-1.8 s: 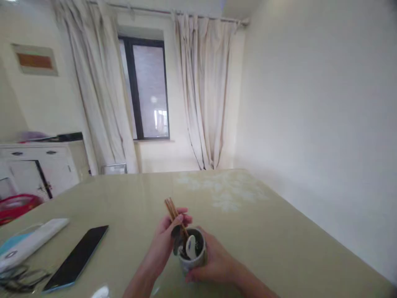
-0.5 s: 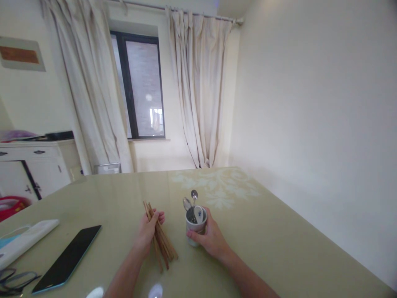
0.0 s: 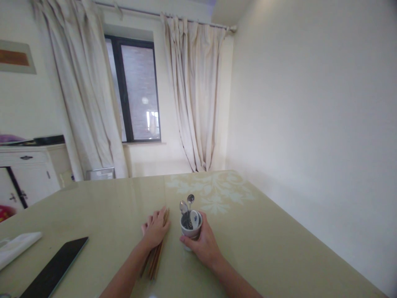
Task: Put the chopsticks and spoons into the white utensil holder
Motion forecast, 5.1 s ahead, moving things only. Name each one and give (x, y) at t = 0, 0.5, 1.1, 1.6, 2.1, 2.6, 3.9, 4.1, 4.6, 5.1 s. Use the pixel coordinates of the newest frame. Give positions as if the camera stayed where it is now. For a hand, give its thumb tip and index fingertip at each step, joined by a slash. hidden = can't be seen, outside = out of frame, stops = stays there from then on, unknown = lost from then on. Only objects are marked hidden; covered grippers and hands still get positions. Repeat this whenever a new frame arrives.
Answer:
white utensil holder: (191, 231) (189, 234) (189, 234) (188, 234) (180, 232) (180, 234) (180, 240) (180, 240) (181, 238) (193, 224)
white ceramic spoon: (194, 219) (194, 219) (194, 219) (194, 219) (194, 219) (194, 219) (173, 216) (141, 214) (146, 225) (142, 230)
oval metal spoon: (184, 210) (184, 210) (181, 210) (153, 218) (146, 239) hidden hidden hidden hidden hidden
long round metal spoon: (190, 204) (190, 204) (190, 204) (190, 204) (181, 207) (149, 209) (120, 264) stops
bunch of wooden chopsticks: (156, 250) (156, 269) (152, 274) stops
left hand: (168, 220)/(166, 210) (169, 229)/(167, 214) (183, 206)/(181, 211) (152, 221)/(155, 220) (172, 206)/(178, 209) (148, 204)/(148, 205) (169, 220)/(171, 209) (138, 216)/(141, 216) (142, 221)/(142, 226) (166, 232)/(165, 225)
right hand: (182, 238)/(191, 217) (182, 235)/(191, 212) (182, 237)/(190, 211) (180, 239)/(190, 211) (175, 242)/(181, 211) (173, 243)/(180, 213) (190, 223)/(189, 213) (182, 228)/(187, 208) (174, 247)/(183, 213) (187, 227)/(198, 203)

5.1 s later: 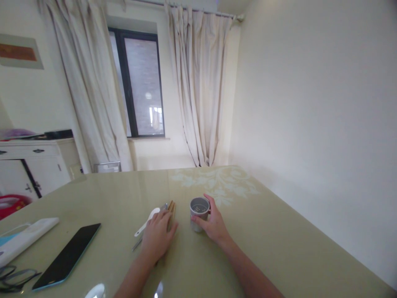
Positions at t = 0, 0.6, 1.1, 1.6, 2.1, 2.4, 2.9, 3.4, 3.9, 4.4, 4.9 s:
white utensil holder: (199, 214) (196, 217) (194, 221) stops
wooden chopstick: hidden hidden (176, 218) (196, 210) (223, 195) (214, 198) (200, 198) (193, 197) stops
wooden chopstick: hidden hidden hidden hidden hidden hidden hidden hidden (174, 207) (216, 199) (212, 194)
left hand: (172, 222)/(171, 215) (167, 223)/(172, 223) (169, 224)/(169, 228) (183, 224)/(190, 214) (171, 211)/(175, 206) (165, 221)/(167, 223) (166, 224)/(167, 228) (166, 223)/(167, 225) (171, 212)/(171, 216) (182, 218)/(185, 215) (188, 216)/(194, 212)
right hand: (192, 217)/(203, 195) (189, 222)/(201, 197) (186, 226)/(198, 198) (197, 218)/(191, 214) (229, 194)/(223, 195) (217, 196)/(212, 194) (202, 203)/(198, 202) (204, 203)/(198, 202) (202, 208)/(195, 208) (222, 196)/(214, 201) (211, 195)/(211, 191)

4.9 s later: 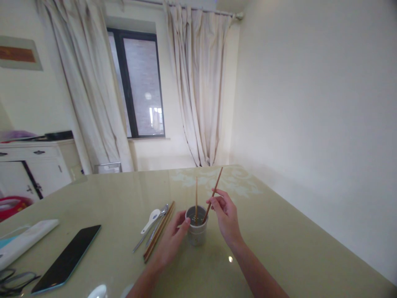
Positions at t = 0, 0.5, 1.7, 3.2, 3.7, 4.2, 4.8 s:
white utensil holder: (197, 227) (203, 236) stops
wooden chopstick: (213, 195) (204, 204) hidden hidden hidden hidden hidden
wooden chopstick: hidden hidden (175, 221) (204, 208) hidden hidden hidden
wooden chopstick: hidden hidden hidden hidden (194, 214) (223, 201) (205, 207)
left hand: (189, 219)/(195, 214) (195, 223)/(200, 222) (171, 224)/(172, 228) (164, 226)/(164, 228) (185, 223)/(186, 224) (170, 215)/(172, 217) (161, 226)/(161, 224)
right hand: (212, 197)/(212, 192) (204, 202)/(202, 209) (213, 200)/(206, 204) (206, 202)/(203, 211) (203, 215)/(198, 215) (235, 192)/(230, 194) (209, 199)/(207, 205)

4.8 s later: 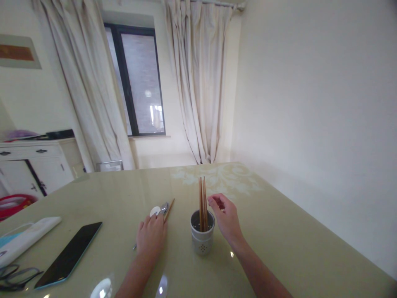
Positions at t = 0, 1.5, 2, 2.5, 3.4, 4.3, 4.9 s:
oval metal spoon: hidden hidden hidden hidden hidden (173, 205) (193, 211)
wooden chopstick: (168, 211) (215, 199) (209, 203) hidden hidden hidden hidden
wooden chopstick: hidden (173, 211) (177, 209) (186, 204) (223, 201) (210, 202) hidden
left hand: (162, 222)/(162, 220) (161, 225)/(167, 223) (170, 215)/(175, 213) (178, 214)/(182, 207) (161, 222)/(162, 218) (170, 213)/(174, 213) (182, 223)/(190, 216)
right hand: (209, 196)/(208, 202) (217, 194)/(214, 194) (209, 198)/(208, 200) (212, 199)/(212, 197) (238, 191)/(232, 193) (210, 198)/(210, 196) (200, 218)/(201, 204)

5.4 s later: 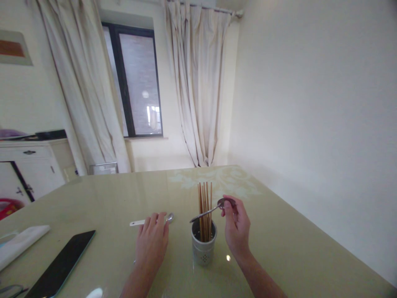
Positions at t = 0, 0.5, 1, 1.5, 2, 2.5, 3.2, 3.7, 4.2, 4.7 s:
white utensil holder: (203, 243) (203, 243) (203, 243) (203, 243) (203, 243) (203, 243) (196, 249) (191, 254) stops
white ceramic spoon: (139, 223) (139, 223) (139, 223) (139, 223) (148, 219) (164, 218) (175, 231) (175, 228) (169, 230) (167, 228)
oval metal spoon: (210, 212) (210, 214) (200, 216) (188, 228) stops
long round metal spoon: (166, 221) (166, 224) (168, 221) (197, 227) (226, 213) (212, 213) (205, 213) (202, 214) stops
left hand: (165, 219)/(167, 215) (154, 230)/(159, 228) (157, 228)/(161, 229) (187, 235)/(194, 231) (152, 223)/(155, 215) (164, 216)/(161, 214) (172, 222)/(169, 223) (177, 222)/(173, 224) (170, 216)/(167, 223) (165, 217)/(168, 221)
right hand: (226, 202)/(222, 198) (225, 203)/(222, 196) (206, 211)/(205, 204) (202, 224)/(196, 222) (242, 193)/(237, 191) (215, 201)/(211, 199) (200, 210)/(198, 219) (201, 211)/(198, 225) (200, 213)/(198, 226) (198, 214)/(196, 226)

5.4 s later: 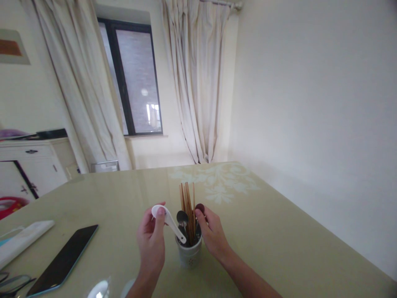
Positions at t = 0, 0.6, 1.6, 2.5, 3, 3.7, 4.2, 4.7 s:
white utensil holder: (190, 247) (190, 247) (189, 243) (244, 196) (246, 195) (246, 195) (243, 193) (231, 194)
white ceramic spoon: (167, 221) (189, 228) (252, 193) stops
long round metal spoon: (199, 211) (199, 211) (264, 186) stops
left hand: (162, 209)/(164, 206) (188, 221)/(189, 222) (175, 213)/(180, 211) (183, 221)/(183, 214) unknown
right hand: (197, 209)/(194, 220) (195, 209)/(193, 219) (186, 259)/(185, 215) (239, 188)/(262, 184) (164, 273)/(170, 251) (217, 203)/(223, 189) (239, 194)/(258, 190) (226, 200)/(233, 190)

